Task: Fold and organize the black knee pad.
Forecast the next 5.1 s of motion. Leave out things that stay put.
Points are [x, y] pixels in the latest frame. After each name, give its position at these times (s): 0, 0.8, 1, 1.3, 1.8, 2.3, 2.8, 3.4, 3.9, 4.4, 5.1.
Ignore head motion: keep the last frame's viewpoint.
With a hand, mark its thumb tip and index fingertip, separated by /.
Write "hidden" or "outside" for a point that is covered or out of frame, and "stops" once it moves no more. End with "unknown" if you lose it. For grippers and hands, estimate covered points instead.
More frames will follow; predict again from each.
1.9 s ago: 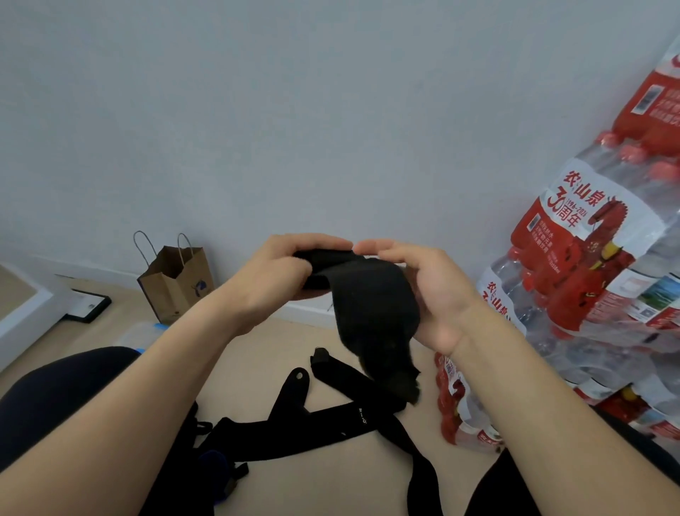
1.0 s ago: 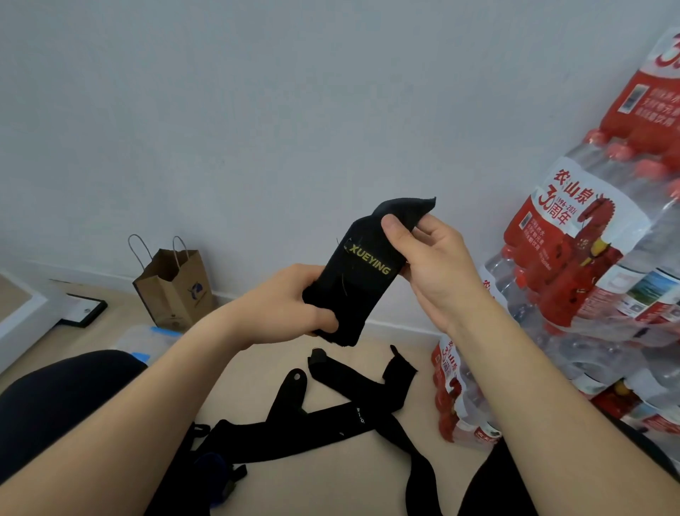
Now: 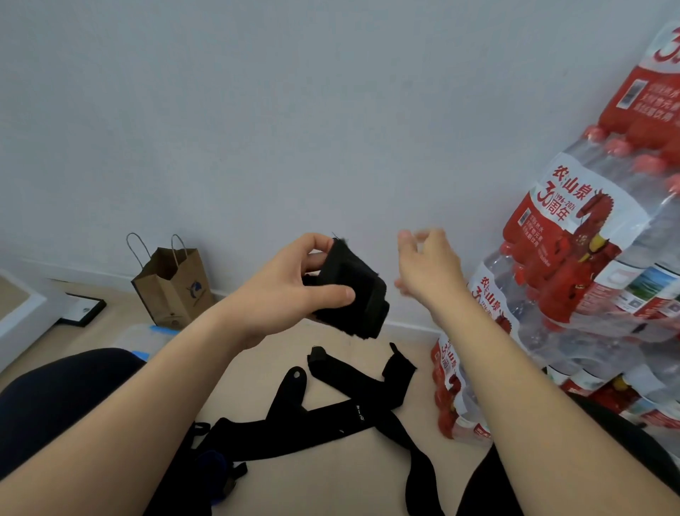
black XUEYING wrap with yellow lettering: [351, 289] [357, 262] [382, 243] [353, 257] [339, 264] [345, 265] [341, 259] [347, 292] [344, 307] [283, 407] [242, 476]
left hand: [348, 295]/[343, 262] [356, 303]/[337, 246] [362, 298]/[344, 237] [366, 295]/[335, 229] [334, 236]/[354, 257] [341, 279]/[331, 274] [346, 251]/[352, 271] [347, 303]/[343, 228] [342, 284]/[334, 293] [288, 424]/[294, 394] [254, 484]/[259, 448]
right hand: [400, 234]/[407, 247] [371, 239]/[368, 241] [396, 235]/[393, 231] [348, 250]/[326, 251] [361, 237]/[345, 231] [346, 242]/[343, 245] [346, 238]/[356, 247] [340, 269]/[320, 276] [352, 275]/[362, 265] [363, 372]/[353, 375] [408, 443]/[415, 425]

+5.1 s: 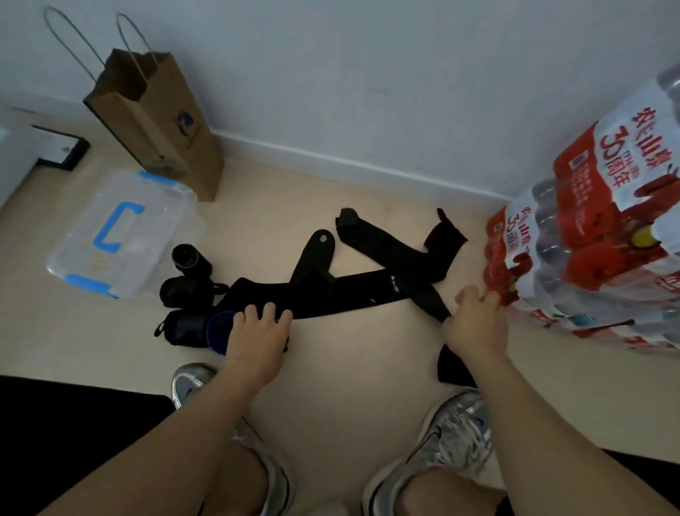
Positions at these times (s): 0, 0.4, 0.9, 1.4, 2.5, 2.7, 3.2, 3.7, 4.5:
black knee pad strap with rounded tabs: [425, 298] [423, 305] [383, 334] [370, 320] [306, 331] [319, 285] [353, 254] [418, 225] [396, 285]
left hand: [280, 345]/[283, 312] [311, 334]/[304, 317] [385, 300]/[392, 312] [362, 320]/[374, 308] [316, 297]/[300, 286] [325, 274]/[324, 280] [355, 229]/[359, 235] [372, 290]/[350, 277] [398, 269]/[354, 280]
right hand: [453, 323]/[463, 305] [429, 326]/[428, 335] [381, 330]/[366, 309] [397, 322]/[384, 277] [390, 332]/[373, 296] [383, 343]/[367, 304] [403, 208]/[362, 236] [488, 149]/[469, 161] [470, 183]/[429, 220]

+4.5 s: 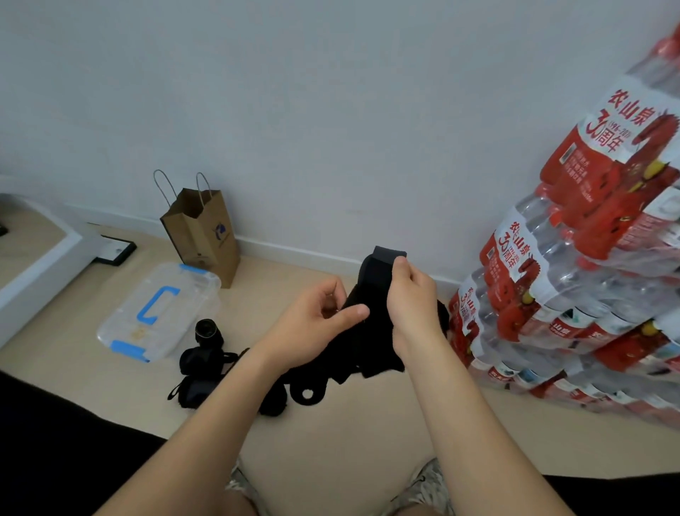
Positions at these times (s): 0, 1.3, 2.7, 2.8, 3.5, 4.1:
black knee pad strap with rounded tabs: [367, 325] [353, 300] [341, 315] [338, 321] [337, 314] [337, 387]
left hand: [364, 307]/[338, 314] [340, 294]/[348, 287] [326, 281]/[311, 305] [318, 287]/[314, 288] [326, 311]/[326, 327] [341, 386]/[334, 401]
right hand: [403, 260]/[384, 283] [372, 283]/[359, 273] [346, 302]/[354, 329] [347, 302]/[364, 327] [375, 288]/[374, 279] [353, 313]/[351, 280]

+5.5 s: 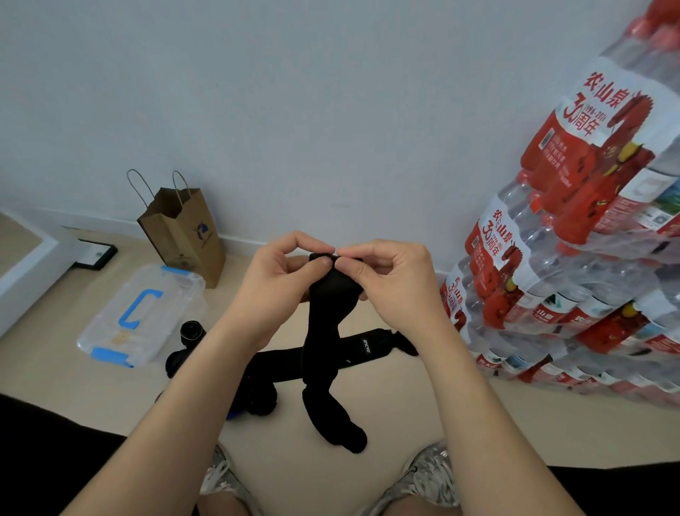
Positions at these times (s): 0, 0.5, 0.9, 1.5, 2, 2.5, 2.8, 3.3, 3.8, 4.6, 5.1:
black knee pad strap with rounded tabs: [326, 325] [330, 314] [335, 313] [326, 312] [333, 304] [334, 306] [333, 293] [323, 306] [328, 294] stops
left hand: [323, 263]/[327, 261] [326, 262]/[329, 252] [327, 267]/[329, 263] [325, 260]/[331, 245] [328, 255]/[330, 259] [330, 258]/[335, 243] [326, 254]/[335, 241] [324, 251]/[326, 238] [325, 245]/[335, 241] [307, 231]/[318, 223] [309, 224]/[334, 232]
right hand: [340, 261]/[337, 251] [344, 265]/[349, 240] [346, 259]/[341, 250] [344, 258]/[341, 244] [345, 261]/[342, 245] [343, 260]/[342, 249] [344, 248]/[342, 242] [339, 254]/[338, 239] [341, 256]/[342, 240] [336, 240]/[333, 227] [335, 246]/[333, 224]

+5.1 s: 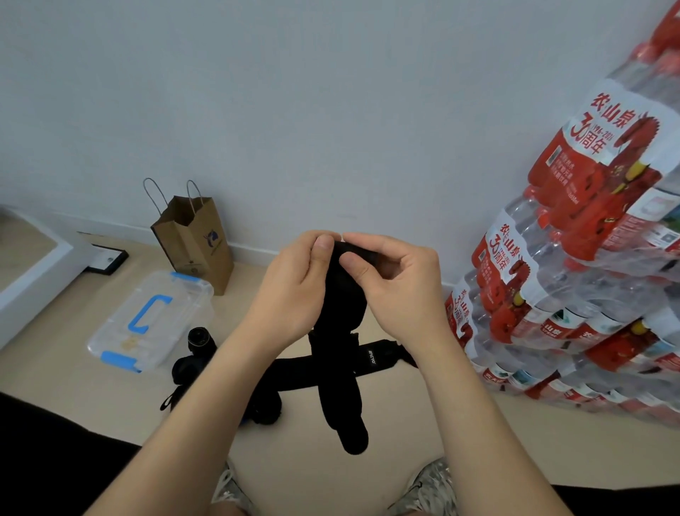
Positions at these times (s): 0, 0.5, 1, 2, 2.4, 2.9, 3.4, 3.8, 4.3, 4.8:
black knee pad strap with rounded tabs: [340, 309] [338, 303] [336, 302] [337, 305] [337, 293] [342, 309] [343, 296] [341, 301] [337, 307] [333, 314]
left hand: [322, 236]/[345, 243] [320, 239]/[332, 222] [323, 247]/[347, 242] [330, 254]/[344, 246] [320, 242]/[332, 240] [338, 267]/[347, 244] [338, 255]/[342, 242] [334, 246]/[336, 231] [327, 242]/[337, 248] [322, 253]/[327, 256]
right hand: [347, 257]/[345, 236] [358, 242]/[340, 244] [356, 251]/[346, 241] [362, 242]/[356, 249] [344, 278]/[360, 226] [357, 261]/[341, 251] [355, 253]/[347, 236] [352, 259]/[343, 241] [357, 255]/[342, 249] [343, 252]/[335, 239]

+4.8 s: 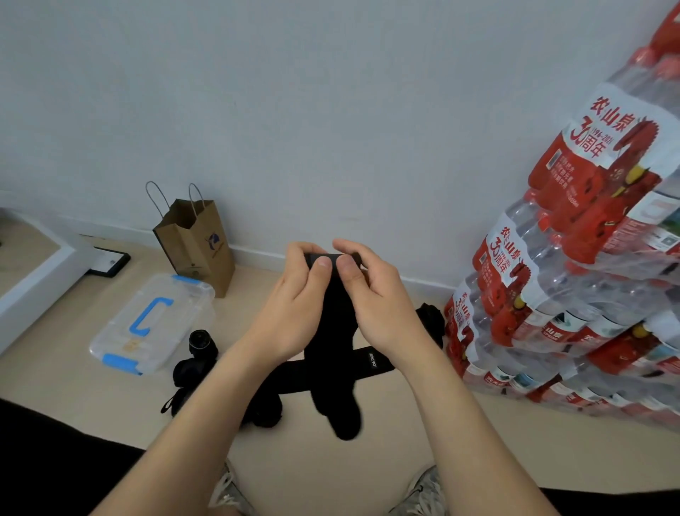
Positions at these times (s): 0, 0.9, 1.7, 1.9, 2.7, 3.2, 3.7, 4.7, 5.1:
black knee pad strap with rounded tabs: [334, 317] [344, 258] [363, 280] [360, 266] [369, 274] [348, 280] [355, 286] [337, 347] [280, 357]
left hand: [322, 256]/[327, 259] [323, 272]/[348, 283] [358, 303]/[352, 248] [352, 269]/[334, 254] [361, 283]/[360, 269] [336, 292]/[341, 262] [340, 278]/[342, 291] [334, 340]/[335, 336] [288, 357]/[286, 346]
right hand: [343, 255]/[335, 242] [342, 279]/[345, 259] [372, 269]/[361, 266] [367, 269]/[362, 266] [368, 260]/[366, 268] [346, 269]/[342, 272] [352, 277]/[344, 290] [338, 341]/[342, 334] [325, 367]/[311, 371]

